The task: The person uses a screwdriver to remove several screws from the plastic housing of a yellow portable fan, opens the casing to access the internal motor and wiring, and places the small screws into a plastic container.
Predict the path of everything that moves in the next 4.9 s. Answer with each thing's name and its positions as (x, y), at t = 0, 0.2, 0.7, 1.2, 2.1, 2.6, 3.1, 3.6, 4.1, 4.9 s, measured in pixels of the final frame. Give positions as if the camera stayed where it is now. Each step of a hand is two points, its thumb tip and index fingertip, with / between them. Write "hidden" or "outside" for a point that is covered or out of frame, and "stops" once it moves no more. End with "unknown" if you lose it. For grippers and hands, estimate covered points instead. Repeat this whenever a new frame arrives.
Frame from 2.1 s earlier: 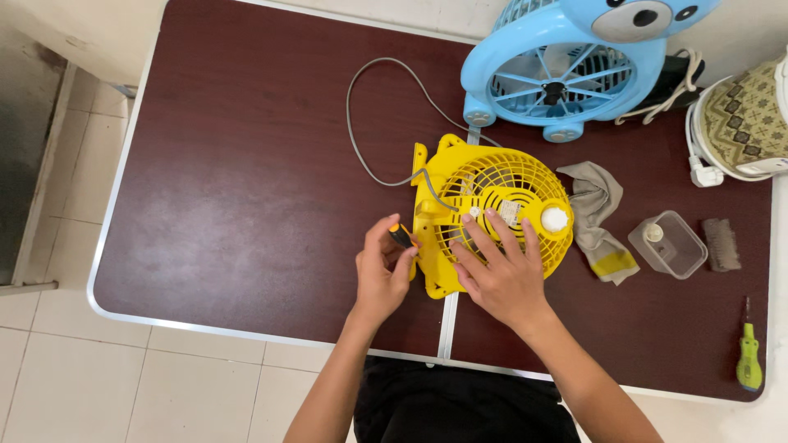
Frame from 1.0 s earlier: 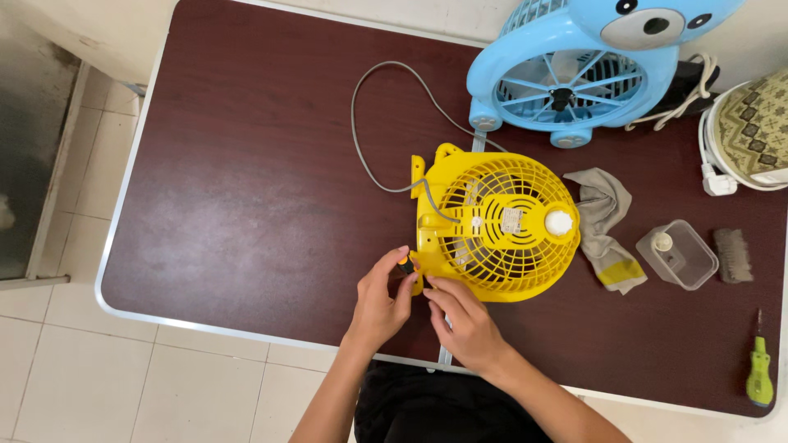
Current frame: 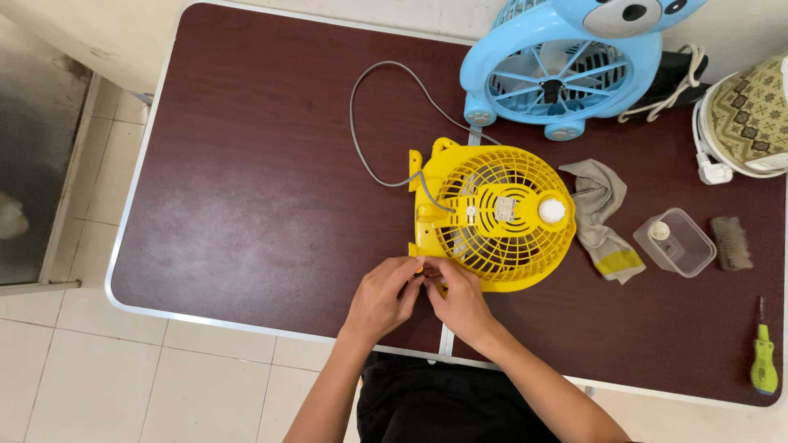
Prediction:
orange and black screwdriver: (421, 271) (423, 273) (424, 278) (425, 286) stops
left hand: (420, 278)/(419, 260) (417, 281)/(419, 263) (422, 282)/(420, 269) (416, 287)/(425, 267) (425, 289)/(421, 268) (420, 289)/(423, 268) (424, 293)/(432, 267) (424, 292)/(431, 266) (430, 290)/(421, 273) (419, 293)/(431, 264)

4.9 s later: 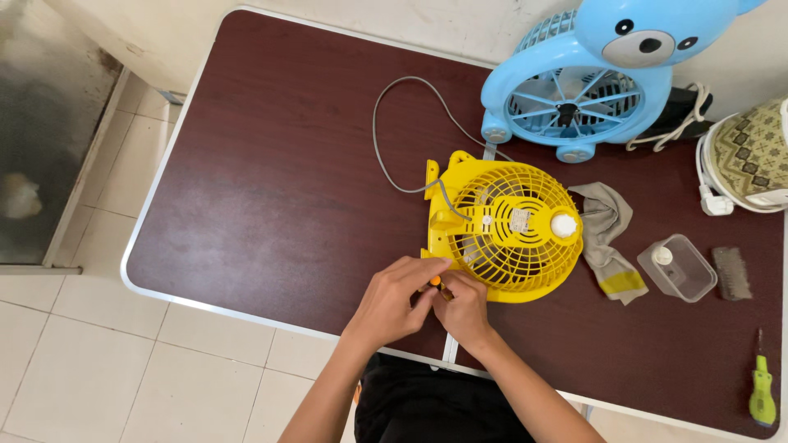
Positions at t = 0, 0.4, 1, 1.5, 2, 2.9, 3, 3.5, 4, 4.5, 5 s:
left hand: (431, 292)/(444, 264) (441, 294)/(431, 277) (443, 297)/(436, 276) (443, 290)/(431, 276) (443, 292)/(426, 275) (441, 292)/(426, 276) (439, 294)/(428, 277) (445, 302)/(431, 276) (432, 304)/(438, 277) (435, 292)/(439, 275) (440, 292)/(424, 276)

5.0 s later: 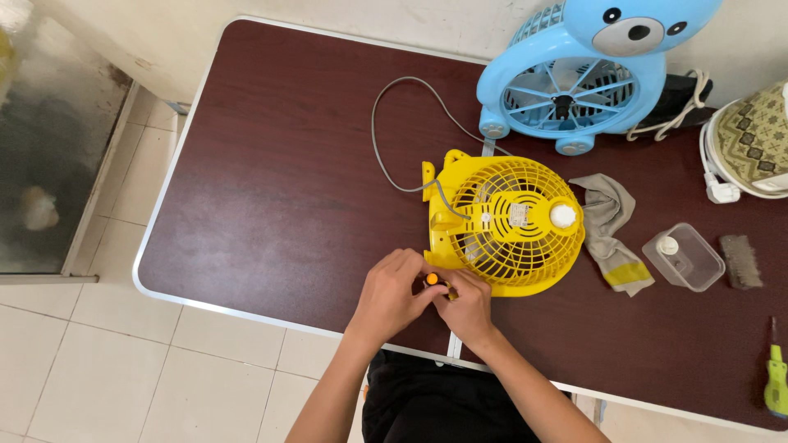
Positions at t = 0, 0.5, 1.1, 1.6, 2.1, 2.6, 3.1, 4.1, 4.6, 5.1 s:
orange and black screwdriver: (436, 282) (439, 282) (438, 278) (437, 281) (433, 269) (390, 245) (412, 229) (434, 269) (416, 248) (412, 242)
left hand: (442, 287)/(426, 272) (433, 297)/(439, 266) (441, 286)/(430, 268) (439, 289)/(433, 270) (430, 277)/(431, 257) (379, 238)/(379, 230) (405, 220)/(407, 210) (434, 268)/(437, 247) (415, 248)/(416, 231) (410, 237)/(413, 225)
right hand: (433, 286)/(432, 269) (432, 287)/(435, 274) (433, 286)/(435, 272) (434, 287)/(432, 266) (429, 283)/(435, 266) (432, 283)/(433, 262) (461, 229)/(454, 210) (486, 263)/(467, 250) (506, 247)/(506, 225) (507, 247)/(504, 227)

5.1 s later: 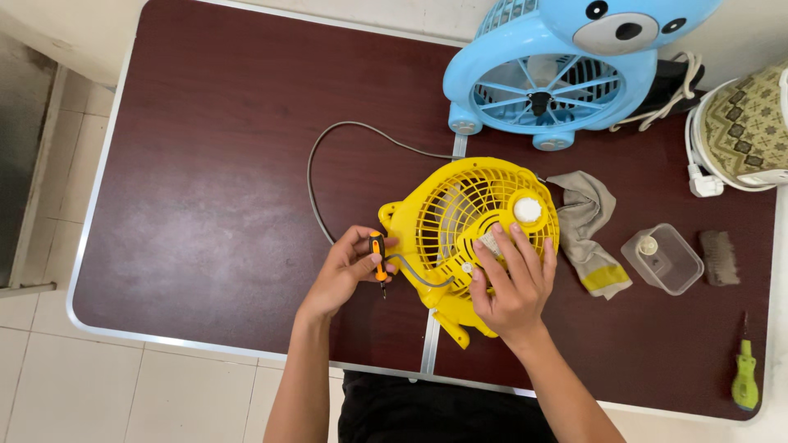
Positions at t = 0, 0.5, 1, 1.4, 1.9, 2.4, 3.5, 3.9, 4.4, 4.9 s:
orange and black screwdriver: (379, 260) (388, 280) (372, 258) (364, 242) (366, 246) (372, 255) (382, 283) (393, 298) (400, 308) (402, 309)
left hand: (377, 254)/(380, 240) (386, 278)/(393, 257) (371, 255)/(372, 240) (358, 240)/(355, 223) (364, 245)/(359, 227) (371, 255)/(366, 240) (386, 289)/(375, 271) (399, 309)/(389, 288) (407, 316)/(401, 298) (404, 314)/(401, 297)
right hand: (480, 268)/(477, 246) (484, 267)/(478, 247) (483, 267)/(478, 246) (472, 263)/(458, 251) (466, 259)/(453, 246) (444, 286)/(438, 270) (420, 312)/(419, 295) (421, 311)/(420, 292) (419, 311)/(417, 287) (413, 321)/(415, 295)

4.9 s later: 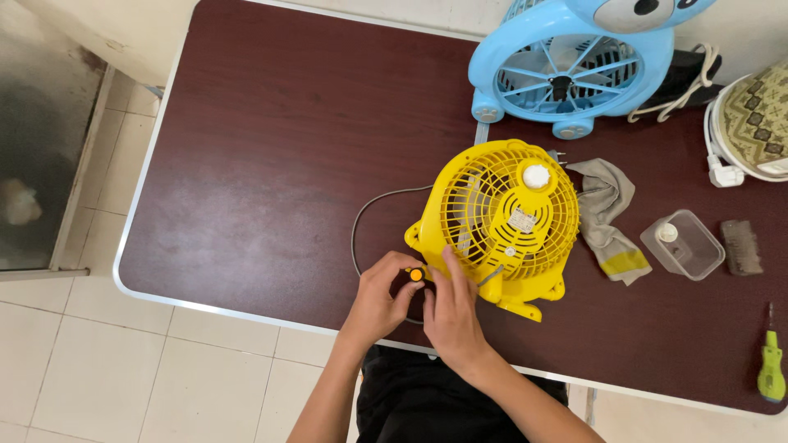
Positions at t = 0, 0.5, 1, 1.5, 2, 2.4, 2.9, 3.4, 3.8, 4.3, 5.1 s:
orange and black screwdriver: (419, 276) (419, 274) (419, 279) (422, 280) (422, 281) (422, 280) (422, 278) (421, 278) (426, 279) (424, 270) (431, 259)
left hand: (421, 281)/(418, 264) (417, 280)/(418, 265) (424, 284)/(418, 269) (420, 290)/(430, 266) (436, 288)/(415, 279) (424, 290)/(431, 271) (431, 291)/(421, 265) (426, 285)/(419, 268) (417, 290)/(431, 262) (427, 276)/(422, 259) (434, 266)/(432, 248)
right hand: (428, 293)/(431, 266) (422, 285)/(427, 261) (424, 282)/(421, 266) (423, 284)/(422, 263) (420, 286)/(419, 268) (425, 281)/(422, 265) (420, 284)/(418, 263) (421, 282)/(421, 266) (423, 282)/(422, 263) (426, 275)/(424, 255) (431, 263)/(428, 242)

